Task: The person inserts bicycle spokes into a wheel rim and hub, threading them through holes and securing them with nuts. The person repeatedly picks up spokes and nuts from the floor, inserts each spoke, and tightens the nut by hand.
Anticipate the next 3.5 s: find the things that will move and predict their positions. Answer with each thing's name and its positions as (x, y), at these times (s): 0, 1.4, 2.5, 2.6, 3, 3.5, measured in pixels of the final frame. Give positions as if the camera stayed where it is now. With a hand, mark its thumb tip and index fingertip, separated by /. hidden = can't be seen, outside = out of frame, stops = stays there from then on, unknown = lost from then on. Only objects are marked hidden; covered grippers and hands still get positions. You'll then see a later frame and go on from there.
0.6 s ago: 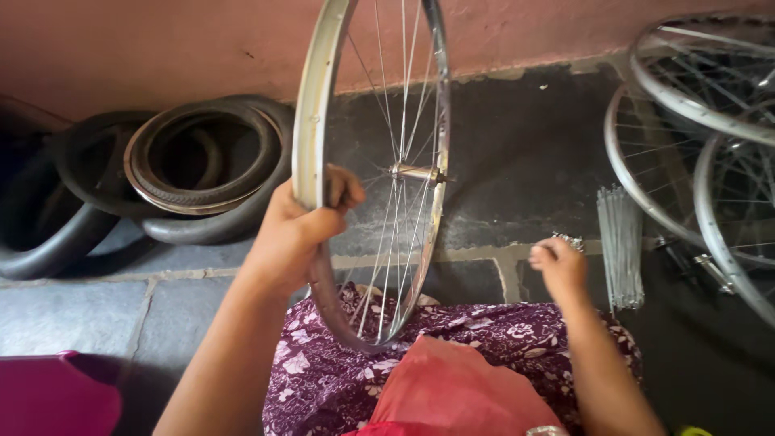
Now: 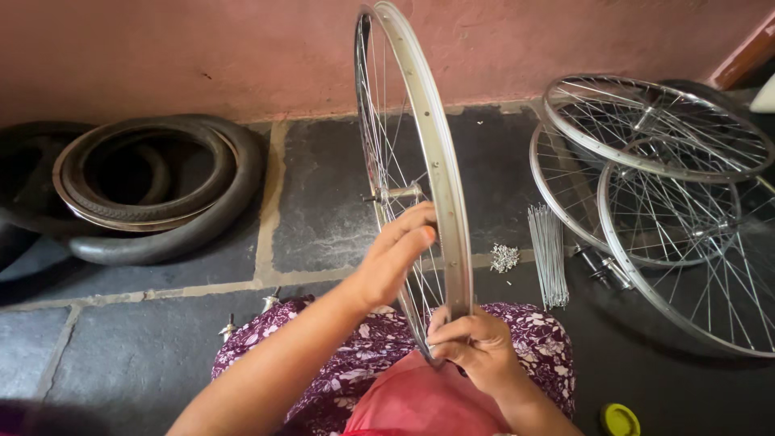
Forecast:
silver spoked bicycle wheel: (412, 190) (398, 192) stops
left hand: (431, 239)/(455, 231) (444, 228)/(454, 224) (440, 229)/(452, 221) (438, 240)/(451, 226) (438, 237)/(454, 229) (434, 244)/(448, 238)
right hand: (436, 351)/(434, 341) (477, 252)/(473, 238) (457, 253)/(448, 237) (459, 258)/(448, 241) (460, 265)/(450, 240) (439, 323)/(477, 281)

